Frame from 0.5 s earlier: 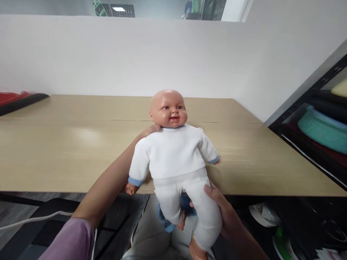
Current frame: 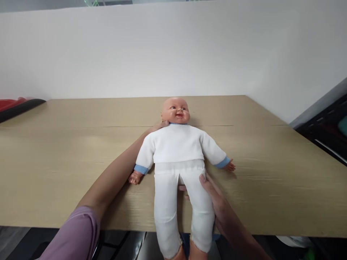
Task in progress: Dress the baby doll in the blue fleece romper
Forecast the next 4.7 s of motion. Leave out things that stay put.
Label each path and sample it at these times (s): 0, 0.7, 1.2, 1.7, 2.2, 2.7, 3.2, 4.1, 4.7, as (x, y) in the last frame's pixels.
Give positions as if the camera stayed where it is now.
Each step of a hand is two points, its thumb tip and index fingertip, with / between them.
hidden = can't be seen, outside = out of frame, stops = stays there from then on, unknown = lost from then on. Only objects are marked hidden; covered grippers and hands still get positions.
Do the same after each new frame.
baby doll in white outfit: (179, 157) (177, 146) (177, 141) (178, 139) (177, 138) (178, 142) stops
blue fleece romper: (188, 246) (188, 246) (188, 246) (188, 246) (190, 233) (189, 231) outside outside outside
right hand: (198, 172)/(190, 168) (190, 187)/(203, 163) (193, 180)/(202, 160) outside (186, 249)/(187, 230) (191, 246)/(182, 234) (238, 252)/(232, 245) outside outside

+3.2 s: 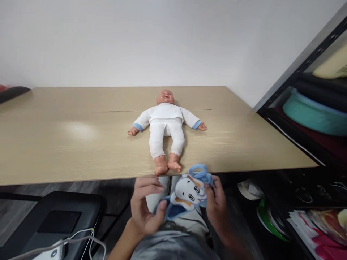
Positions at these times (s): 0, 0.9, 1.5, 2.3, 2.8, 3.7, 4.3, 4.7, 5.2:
blue fleece romper: (187, 195) (163, 207) (177, 192) (171, 193) (169, 199) (172, 197) (173, 197) (169, 187) (170, 179)
left hand: (161, 198)/(161, 190) (157, 189)/(171, 187) (168, 187)/(173, 175) (165, 184)/(169, 176) (164, 213)/(168, 184) (161, 186)/(167, 173) (170, 223)/(171, 205) (155, 188)/(152, 188) (156, 178)/(161, 169)
right hand: (205, 183)/(202, 182) (185, 194)/(169, 183) (189, 192)/(184, 180) (203, 171)/(197, 147) (180, 195)/(173, 187) (167, 190)/(157, 186) (172, 213)/(175, 212) (170, 189)/(163, 174) (174, 178)/(170, 167)

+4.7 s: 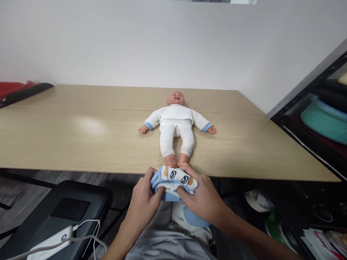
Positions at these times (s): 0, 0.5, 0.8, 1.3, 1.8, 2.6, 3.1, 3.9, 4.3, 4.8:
blue fleece romper: (176, 186) (177, 178) (178, 174) (177, 164) (179, 156) (183, 155) (185, 159) (189, 158) (190, 165) (190, 156)
left hand: (163, 186)/(160, 185) (164, 177)/(169, 168) (167, 167)/(164, 153) (166, 152)/(166, 145) (166, 148)/(166, 146) (170, 143)/(168, 138) (186, 148)/(183, 141) (194, 141)/(195, 140) (189, 165)/(194, 162) (190, 161)/(195, 156)
right hand: (178, 188)/(172, 172) (181, 178)/(178, 167) (182, 173)/(181, 159) (180, 161)/(176, 146) (180, 152)/(178, 146) (190, 151)/(188, 148) (195, 167)/(194, 160) (201, 163)/(192, 157) (197, 181)/(195, 176) (198, 153)/(189, 159)

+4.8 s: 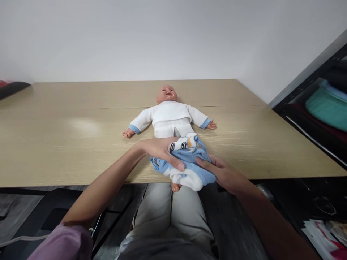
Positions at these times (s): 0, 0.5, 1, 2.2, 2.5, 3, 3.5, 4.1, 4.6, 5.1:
blue fleece romper: (185, 162) (179, 154) (169, 137) (181, 153) (185, 155) (191, 155) (189, 153) (183, 146) (180, 138) (176, 133)
left hand: (186, 171)/(192, 162) (183, 160)/(182, 157) (175, 132)/(176, 135) (185, 149)/(182, 140) (188, 152)/(190, 138) (192, 153)/(192, 136) (191, 146)/(192, 139) (182, 143)/(192, 130) (181, 150)/(185, 131) (178, 132)/(182, 124)
right hand: (195, 159)/(185, 164) (183, 159)/(179, 154) (176, 133)/(183, 142) (188, 156)/(186, 154) (196, 157)/(196, 157) (200, 157)/(200, 155) (197, 152)/(195, 151) (193, 153)/(196, 144) (191, 136)/(188, 134) (190, 126)/(188, 126)

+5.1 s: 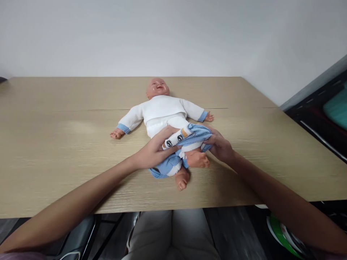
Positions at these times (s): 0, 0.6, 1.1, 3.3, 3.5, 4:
blue fleece romper: (180, 147) (180, 148) (175, 143) (171, 132) (170, 127) (170, 129)
left hand: (182, 147)/(187, 136) (182, 151)/(182, 138) (156, 139)/(156, 137) (144, 128)/(153, 127) (137, 114)/(149, 114) unknown
right hand: (197, 138)/(194, 137) (202, 143)/(189, 133) (188, 121)/(190, 123) (192, 116)/(191, 126) unknown

